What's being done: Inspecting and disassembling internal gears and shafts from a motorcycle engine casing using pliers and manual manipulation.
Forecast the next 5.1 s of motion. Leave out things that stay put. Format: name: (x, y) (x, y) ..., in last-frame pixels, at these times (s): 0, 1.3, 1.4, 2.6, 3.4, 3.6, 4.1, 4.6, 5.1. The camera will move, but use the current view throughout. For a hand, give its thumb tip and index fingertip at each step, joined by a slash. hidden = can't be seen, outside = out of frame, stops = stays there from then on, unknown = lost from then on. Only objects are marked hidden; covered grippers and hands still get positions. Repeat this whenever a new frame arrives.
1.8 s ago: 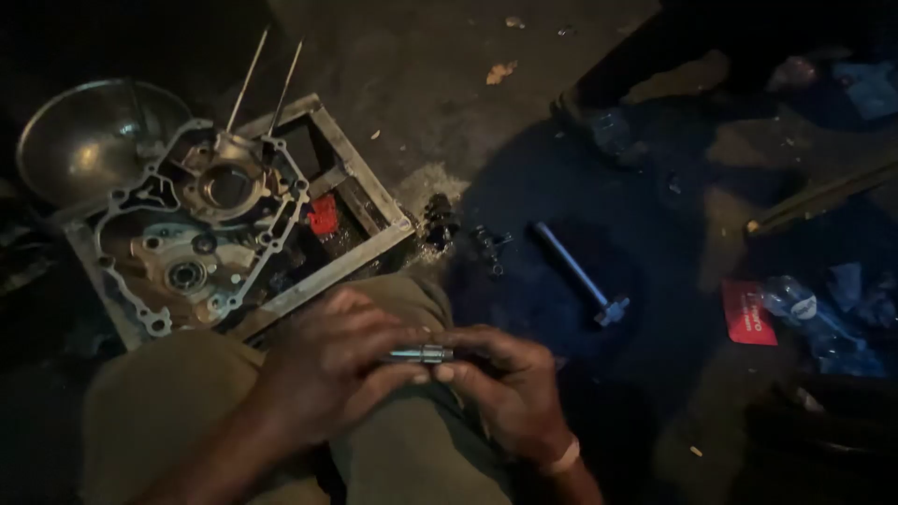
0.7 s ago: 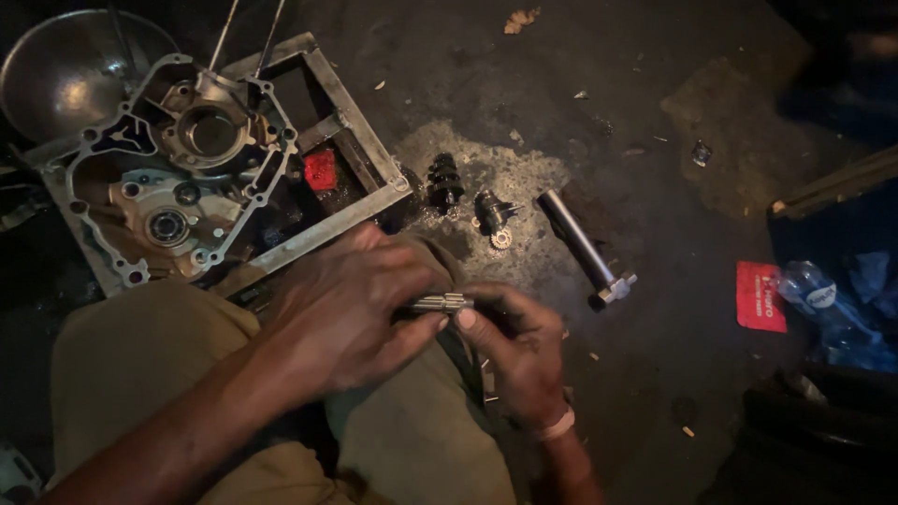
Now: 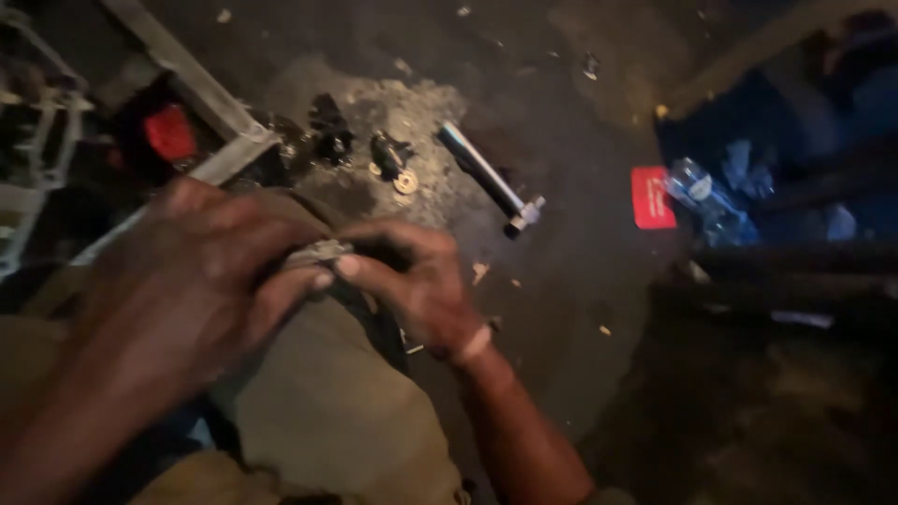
splined steel gear shaft: (316, 254) (340, 241) (340, 247) (343, 253) (352, 256) (365, 258) (373, 255) (364, 267) (359, 254)
metal circlip pliers: (411, 341) (482, 260) (496, 263) (497, 256) (459, 260) (458, 259) (452, 258) (470, 259) (458, 246)
left hand: (331, 289)/(318, 244) (356, 270)/(363, 228) (356, 273)/(363, 232) (363, 292)/(364, 260) (363, 288)/(368, 262) (365, 277)/(380, 245) (363, 283)/(345, 256) (376, 284)/(366, 264) (359, 273)/(351, 258)
right hand: (342, 266)/(340, 237) (478, 275)/(488, 267) (485, 270)/(489, 264) (624, 297)/(565, 264) (544, 289)/(497, 257) (541, 292)/(496, 259) (523, 295)/(489, 265) (540, 296)/(508, 262) (553, 288)/(511, 255)

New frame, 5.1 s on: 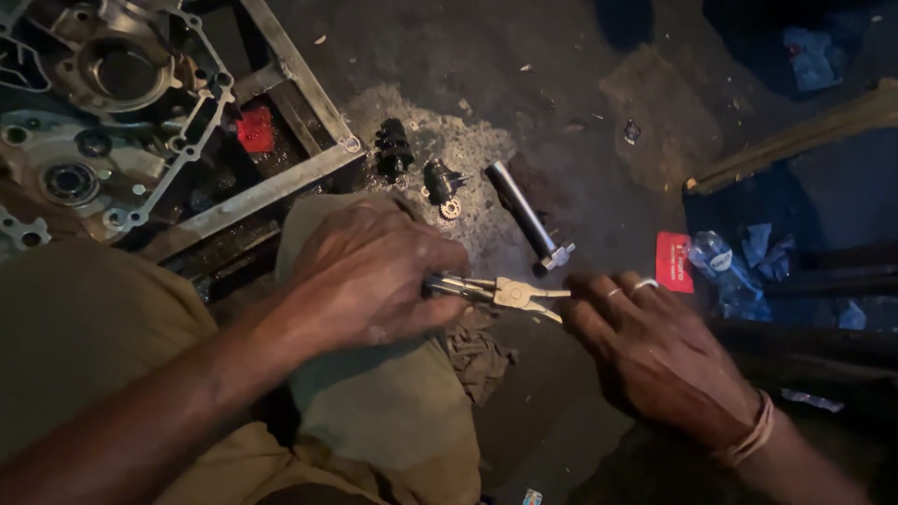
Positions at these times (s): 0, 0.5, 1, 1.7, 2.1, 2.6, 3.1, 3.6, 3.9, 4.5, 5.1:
splined steel gear shaft: (449, 285) (228, 173) (121, 207) hidden hidden (164, 204) (175, 207) (181, 207) (188, 208) (191, 207) (161, 196)
metal circlip pliers: (514, 293) (300, 174) (193, 168) hidden hidden (233, 192) (225, 197) (237, 197) (238, 199) (245, 197) (241, 179)
left hand: (449, 300)/(440, 287) (230, 198)/(227, 178) (130, 214)/(138, 185) (166, 240)/(177, 207) (154, 216)/(161, 171) (184, 226)/(185, 188) (192, 231)/(192, 194) (186, 232)/(192, 195) (201, 236)/(202, 192) (193, 231)/(197, 182) (162, 220)/(176, 185)
right hand: (604, 341)/(570, 307) (411, 211)/(367, 180) (291, 181)/(254, 166) (329, 208)/(297, 192) (341, 192)/(336, 183) (311, 189)/(297, 183) (298, 202)/(289, 196) (309, 205)/(298, 191) (301, 208)/(294, 196) (323, 201)/(298, 198) (333, 189)/(302, 186)

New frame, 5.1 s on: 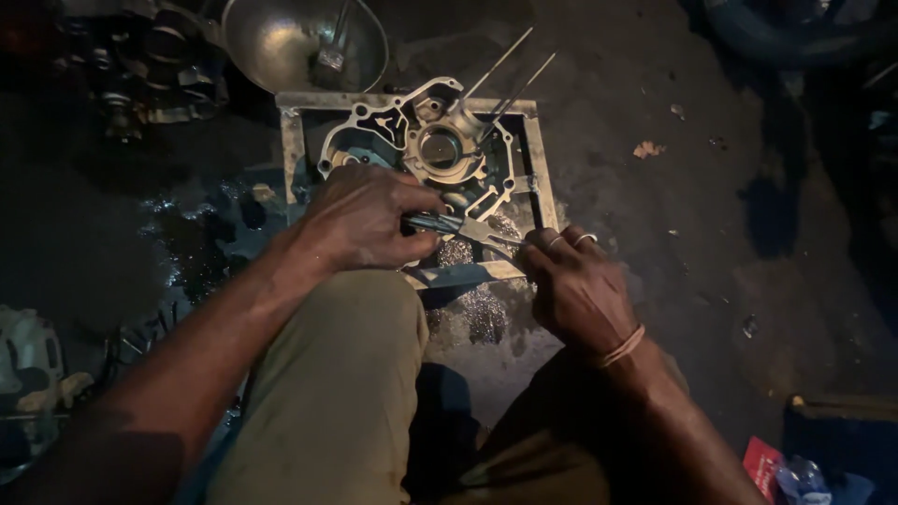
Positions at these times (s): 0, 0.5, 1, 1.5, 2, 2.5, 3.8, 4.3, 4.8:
splined steel gear shaft: (425, 222) (429, 226) (436, 234) (437, 231) (435, 231) (435, 232) (434, 238) hidden hidden
metal circlip pliers: (476, 230) (471, 236) (472, 241) (472, 239) (482, 239) (475, 240) (484, 247) (505, 227) (528, 206)
left hand: (423, 242)/(432, 215) (425, 243)/(432, 219) (423, 251)/(434, 230) (429, 250)/(439, 226) (429, 249)/(433, 228) (425, 246)/(438, 225) (431, 255)/(438, 233) (387, 160)/(405, 142) (333, 80)/(355, 68)
right hand: (548, 271)/(523, 257) (541, 270)/(517, 255) (538, 273)/(513, 255) (553, 283)/(499, 251) (540, 287)/(524, 259) (537, 285)/(519, 258) (555, 291)/(532, 265) (530, 249)/(522, 236) (514, 249)/(508, 231)

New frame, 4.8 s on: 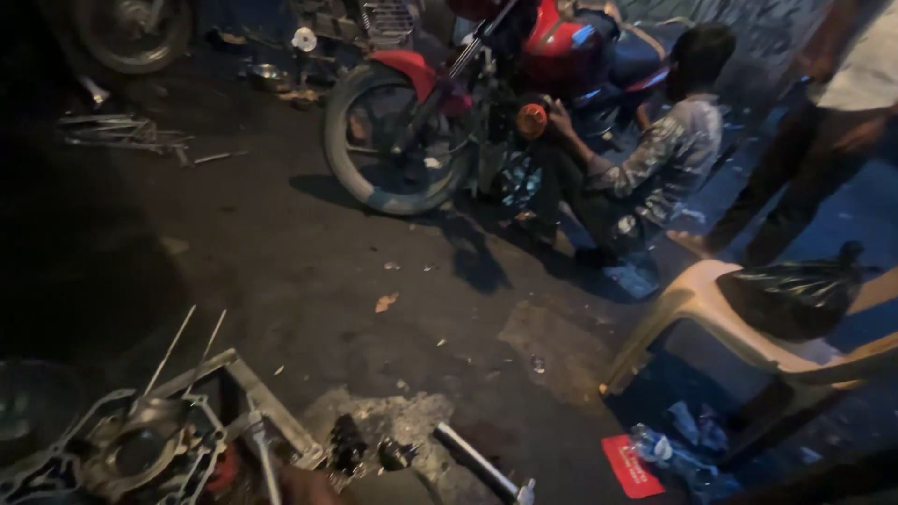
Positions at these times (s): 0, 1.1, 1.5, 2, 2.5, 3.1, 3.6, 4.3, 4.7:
metal circlip pliers: (257, 428) outside outside outside outside outside outside outside outside
left hand: (31, 454)/(58, 427) outside outside outside outside outside outside outside outside
right hand: (255, 472)/(261, 456) outside outside (230, 486)/(250, 501) outside (155, 294)/(107, 373) (141, 312)/(87, 381) (170, 342)/(109, 368) (147, 439)/(134, 346)

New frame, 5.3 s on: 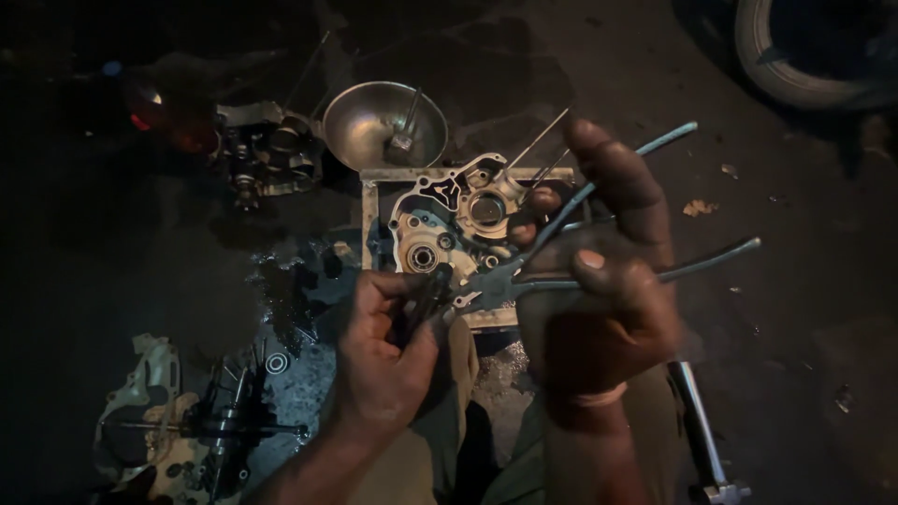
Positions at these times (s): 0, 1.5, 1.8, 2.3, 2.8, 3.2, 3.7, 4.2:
splined steel gear shaft: (429, 297) (452, 277) (452, 271) (456, 280) (457, 296) (460, 293) (456, 311) (482, 447)
metal circlip pliers: (494, 286) (498, 273) (483, 272) (492, 281) (498, 299) (514, 291) (635, 298) (712, 432)
left hand: (443, 318)/(424, 289) (445, 293)/(455, 259) (444, 290)/(449, 261) (453, 301)/(462, 268) (452, 318)/(460, 276) (463, 316)/(467, 289) (467, 331)/(466, 301) (484, 411)/(514, 423)
right hand: (598, 261)/(603, 158) (524, 208)/(520, 145) (518, 209)/(519, 142) (518, 225)/(526, 166) (535, 233)/(553, 175) (542, 235)/(562, 167) (702, 213)/(651, 196) (739, 427)/(733, 411)

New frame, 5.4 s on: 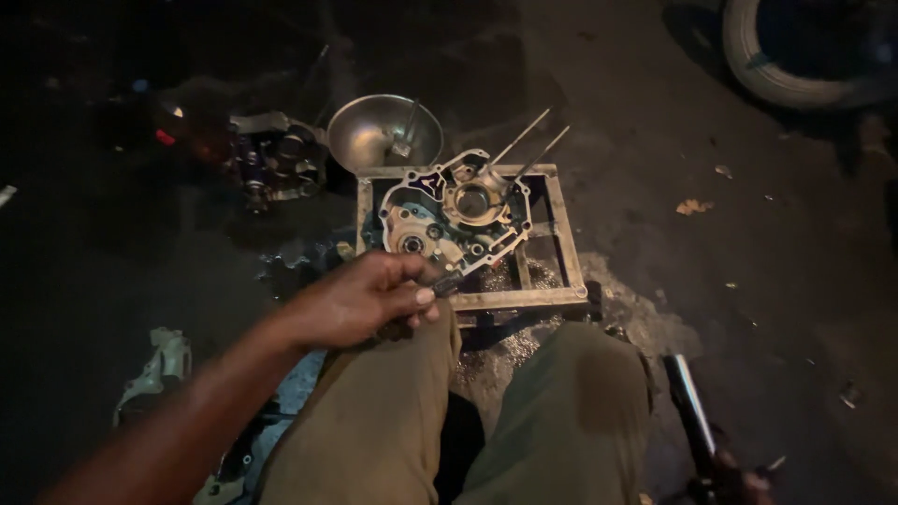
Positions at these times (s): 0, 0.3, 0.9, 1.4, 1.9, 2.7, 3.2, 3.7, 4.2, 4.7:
splined steel gear shaft: (432, 289) (457, 300) (448, 314) (448, 311) (447, 313) (452, 316) (452, 320) (451, 320) (454, 323) (460, 323)
metal circlip pliers: (751, 477) (728, 348) (499, 267) (506, 262) (499, 264) (519, 253) (514, 322) (513, 320) stops
left hand: (431, 297)/(441, 302) (451, 316)/(457, 299) (456, 328)/(451, 311) (459, 328)/(452, 313) (455, 328)/(449, 312) (459, 335)/(453, 314) (447, 339)/(452, 319) (451, 336)/(453, 325) (453, 342)/(455, 325) (455, 332)/(462, 322)
right hand: (815, 485)/(772, 464) (693, 389)/(681, 354) (482, 323)/(478, 303) (482, 327)/(483, 307) (481, 316)/(475, 307) (522, 347)/(526, 297) (595, 350)/(569, 318) (593, 337)/(563, 316) (583, 332)/(549, 311) (589, 336)/(542, 311)

